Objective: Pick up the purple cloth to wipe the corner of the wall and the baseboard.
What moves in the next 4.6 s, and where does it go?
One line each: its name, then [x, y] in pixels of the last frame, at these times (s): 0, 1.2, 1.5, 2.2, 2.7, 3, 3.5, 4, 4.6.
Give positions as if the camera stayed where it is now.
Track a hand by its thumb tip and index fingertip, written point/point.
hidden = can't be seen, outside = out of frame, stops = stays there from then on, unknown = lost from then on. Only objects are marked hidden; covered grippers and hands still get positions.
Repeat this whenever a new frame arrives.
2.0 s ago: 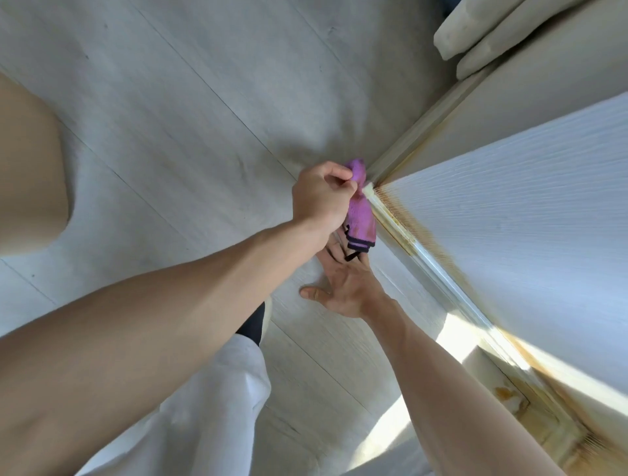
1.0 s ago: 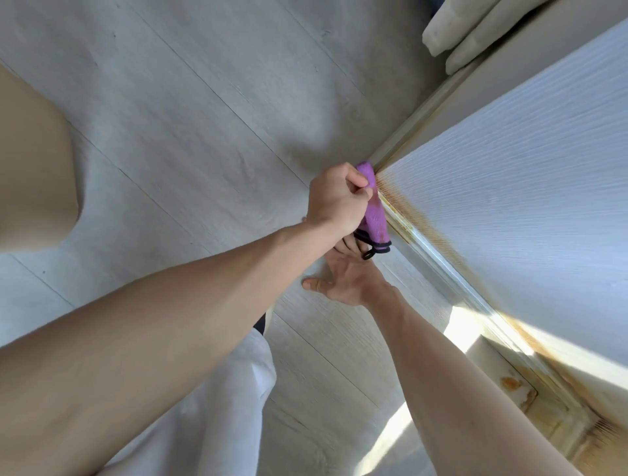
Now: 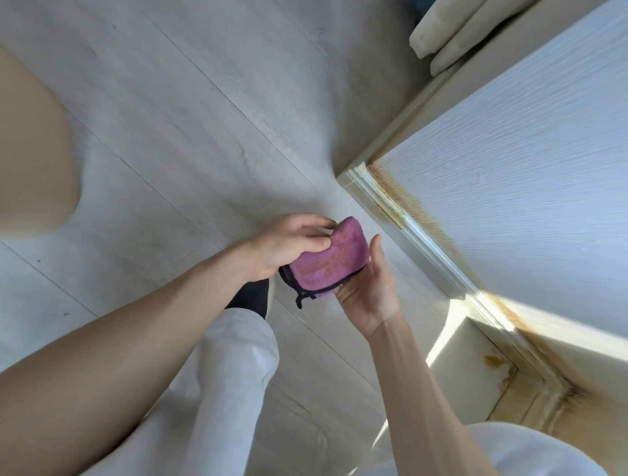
purple cloth with black trim: [329, 260] [392, 239] [386, 247] [381, 229] [367, 209] [359, 237] [365, 234] [349, 218] [342, 214]
left hand: [328, 245]/[334, 228] [301, 244]/[310, 239] [300, 243]/[308, 239] [305, 246]/[313, 242] [303, 240]/[312, 235] [306, 236]/[314, 232] [306, 238]/[312, 232] [303, 236]/[310, 230] [296, 239]/[302, 234]
right hand: [371, 236]/[336, 238] [407, 239]/[416, 225] [410, 241]/[419, 236] [398, 216]/[394, 208] [382, 194]/[380, 192] [388, 236]/[387, 238] [378, 226]/[383, 226] [364, 213]/[371, 220] [360, 201]/[367, 210]

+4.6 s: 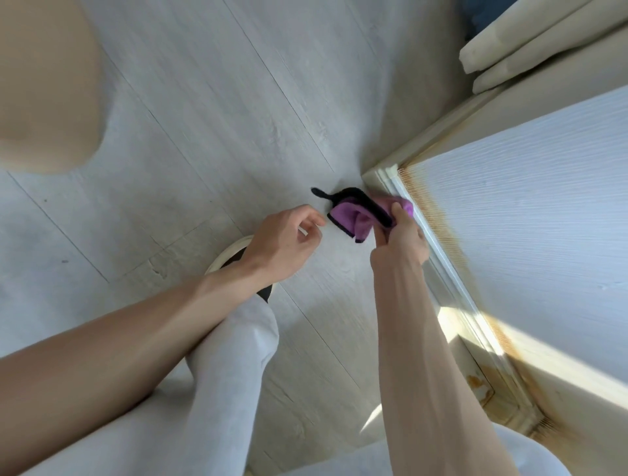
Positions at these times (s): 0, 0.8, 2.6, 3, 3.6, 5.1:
purple cloth with black trim: [365, 213] [350, 188] [362, 182] [363, 181] [365, 178] [361, 191]
left hand: [317, 229]/[324, 225] [316, 229]/[322, 225] [311, 222]/[319, 217] [308, 221]/[317, 217] [305, 225]/[316, 221] [314, 213]/[318, 214]
right hand: [386, 204]/[391, 214] [371, 180]/[374, 190] [379, 215]/[380, 213] unknown

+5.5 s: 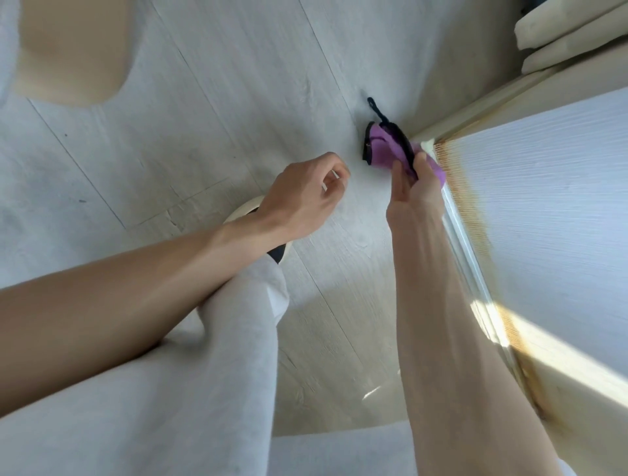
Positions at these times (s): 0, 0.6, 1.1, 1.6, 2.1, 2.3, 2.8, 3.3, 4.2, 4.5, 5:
purple cloth with black trim: [395, 152] [415, 198] [395, 212] [416, 222] [400, 183] [386, 144] [377, 116] [346, 153] [316, 157] [348, 128] [464, 53]
left hand: [341, 177]/[346, 179] [332, 175]/[339, 174] [334, 176]/[341, 174] [328, 174]/[336, 174] [328, 176]/[336, 175] [334, 177]/[342, 177] [325, 169]/[331, 170] [349, 142]/[357, 151] [333, 137]/[333, 147] [362, 119]/[352, 120] [479, 49]/[462, 53]
right hand: [414, 158]/[413, 161] [441, 213]/[431, 216] [412, 224]/[412, 220] [425, 230]/[423, 230] [410, 194]/[410, 193] [393, 161]/[395, 156] [382, 138]/[385, 130] [333, 183]/[336, 170] [345, 174]/[343, 174] [324, 194]/[373, 156] [322, 192]/[372, 155]

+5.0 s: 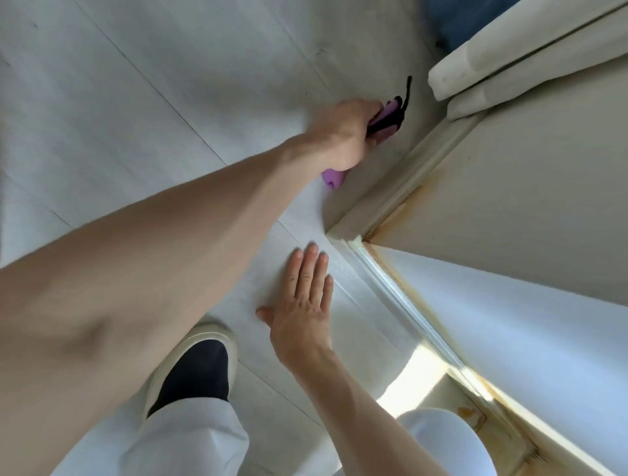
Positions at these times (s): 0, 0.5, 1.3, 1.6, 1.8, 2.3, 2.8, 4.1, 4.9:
purple cloth with black trim: [373, 133] [380, 172] [315, 229] [346, 214] [302, 181] [371, 175] [330, 213] [328, 244] [341, 249]
left hand: [387, 125]/[370, 132] [386, 168]/[386, 170] [313, 223]/[313, 226] [340, 210]/[352, 207] [310, 171]/[312, 173] [383, 164]/[374, 169] [342, 205]/[331, 201] [349, 225]/[333, 227] [363, 232]/[350, 233]
right hand: [261, 301]/[304, 253] [261, 301]/[308, 253] [261, 303]/[309, 256] [261, 303]/[306, 255] [260, 301]/[306, 252] [258, 306]/[306, 254] [259, 301]/[306, 252] [260, 301]/[293, 265] [263, 307]/[295, 267]

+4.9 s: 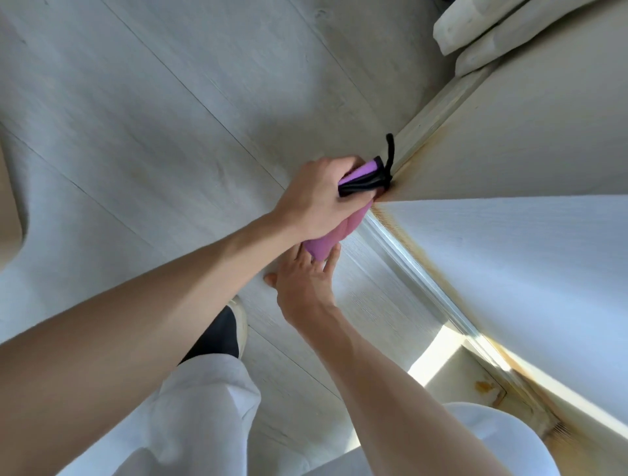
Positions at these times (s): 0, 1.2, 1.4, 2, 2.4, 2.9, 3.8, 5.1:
purple cloth with black trim: [345, 208] [340, 204] [355, 200] [379, 170] [395, 154] [392, 79] [381, 159] [319, 196]
left hand: [367, 190]/[354, 192] [364, 183]/[352, 178] [377, 183]/[366, 181] [406, 155]/[396, 148] [408, 150]/[399, 140] [412, 65]/[406, 63] [392, 169]/[395, 171] [325, 182]/[323, 182]
right hand: [272, 274]/[303, 235] [269, 270]/[303, 224] [269, 270]/[307, 222] [269, 268]/[313, 217] [270, 266]/[313, 217] [267, 269]/[311, 217] stops

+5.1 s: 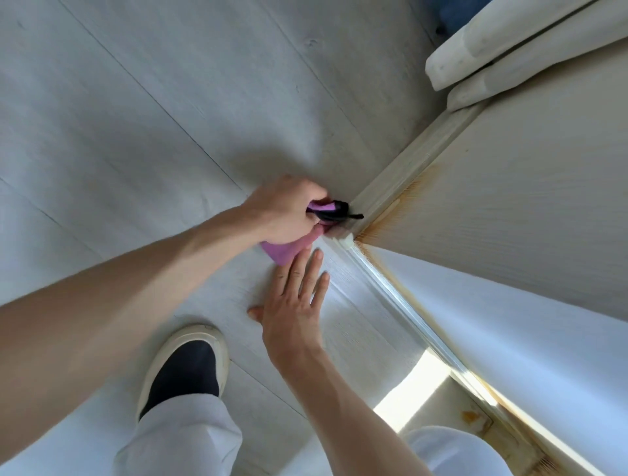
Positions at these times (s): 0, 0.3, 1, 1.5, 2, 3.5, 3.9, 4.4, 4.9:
purple cloth with black trim: [306, 231] [360, 183] [299, 235] [308, 229] [307, 245] [381, 301] [381, 308] [342, 333] [337, 344]
left hand: [312, 215]/[310, 217] [373, 163]/[373, 166] [302, 222]/[303, 223] [312, 208]/[311, 207] [296, 224]/[305, 214] [364, 305]/[383, 296] [370, 307]/[388, 299] [351, 323]/[367, 314] [297, 334]/[326, 323]
right hand: [251, 301]/[295, 252] [249, 303]/[299, 251] [249, 304]/[297, 254] [250, 299]/[293, 256] [302, 362]/[344, 313] [309, 366]/[349, 315] [310, 367]/[349, 315] [309, 369]/[345, 315] [339, 333]/[337, 334]

